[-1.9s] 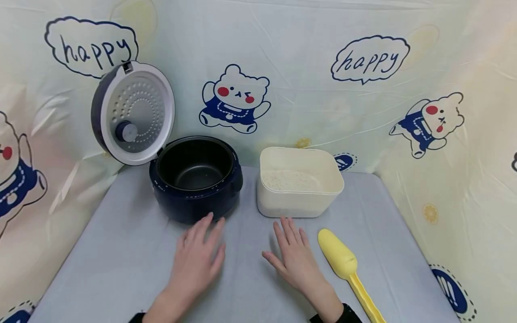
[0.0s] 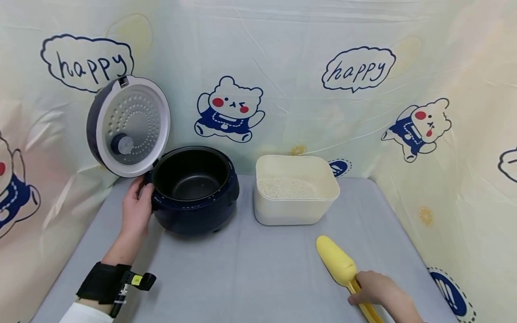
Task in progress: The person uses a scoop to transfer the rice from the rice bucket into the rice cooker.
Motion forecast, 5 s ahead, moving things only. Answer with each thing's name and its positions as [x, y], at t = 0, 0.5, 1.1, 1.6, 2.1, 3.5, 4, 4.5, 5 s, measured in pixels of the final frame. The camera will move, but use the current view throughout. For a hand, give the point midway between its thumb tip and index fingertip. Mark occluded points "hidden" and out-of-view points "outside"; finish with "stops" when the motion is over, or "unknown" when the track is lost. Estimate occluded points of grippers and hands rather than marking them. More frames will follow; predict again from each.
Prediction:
yellow plastic scoop: [344, 270] [358, 251] [377, 208] [336, 173] [323, 178] [305, 186] [298, 187] [294, 187] [289, 187]
right hand: [347, 298] [370, 272] [394, 228] [349, 179] [333, 179] [309, 189] [301, 190] [297, 191] [293, 190]

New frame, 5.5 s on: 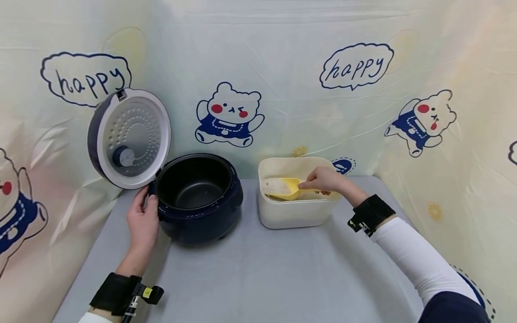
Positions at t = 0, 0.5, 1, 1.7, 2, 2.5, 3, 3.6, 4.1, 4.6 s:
yellow plastic scoop: [292, 188] [294, 185] [302, 180] [299, 173] [290, 170] [266, 163] [242, 159] [223, 164] [221, 162] [222, 156]
right hand: [297, 190] [301, 188] [312, 186] [309, 182] [301, 179] [276, 170] [253, 162] [235, 164] [233, 161] [234, 156]

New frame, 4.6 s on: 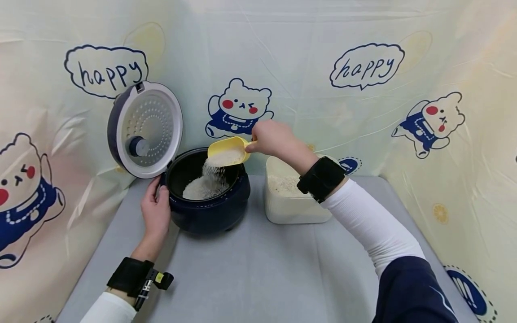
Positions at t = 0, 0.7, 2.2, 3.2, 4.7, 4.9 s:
yellow plastic scoop: [233, 151] [228, 150] [247, 153] [322, 165] [318, 182] [315, 183]
right hand: [244, 151] [240, 150] [265, 160] [334, 171] [322, 185] [320, 185]

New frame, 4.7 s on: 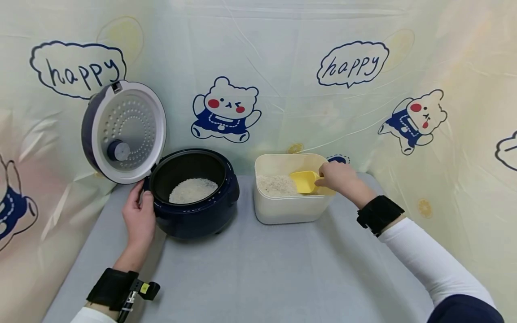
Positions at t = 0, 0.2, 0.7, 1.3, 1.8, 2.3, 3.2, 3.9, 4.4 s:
yellow plastic scoop: [307, 181] [305, 182] [300, 183] [293, 184] [287, 186] [287, 185] [295, 180] [301, 173] [292, 169]
right hand: [312, 184] [309, 184] [304, 184] [296, 185] [291, 187] [291, 187] [303, 183] [310, 180] [299, 176]

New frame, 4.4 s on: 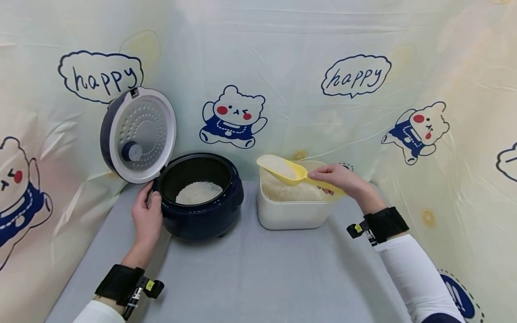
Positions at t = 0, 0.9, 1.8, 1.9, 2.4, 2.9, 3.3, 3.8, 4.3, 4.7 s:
yellow plastic scoop: [296, 174] [258, 162] [233, 160] [232, 160] [224, 160] [220, 160] [218, 159] [219, 161] [218, 164] [228, 166]
right hand: [303, 181] [267, 165] [244, 161] [245, 161] [240, 161] [235, 162] [233, 161] [234, 163] [236, 166] [243, 168]

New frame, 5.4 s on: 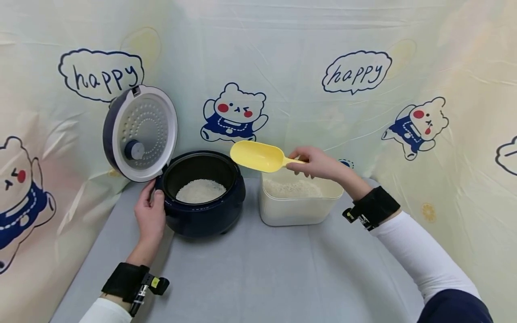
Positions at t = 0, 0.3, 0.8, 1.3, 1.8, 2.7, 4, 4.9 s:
yellow plastic scoop: [267, 158] [285, 162] [308, 167] [322, 175] [321, 183] [318, 186] [305, 188] [297, 189]
right hand: [279, 167] [296, 170] [319, 176] [333, 181] [330, 180] [324, 184] [307, 191] [299, 192]

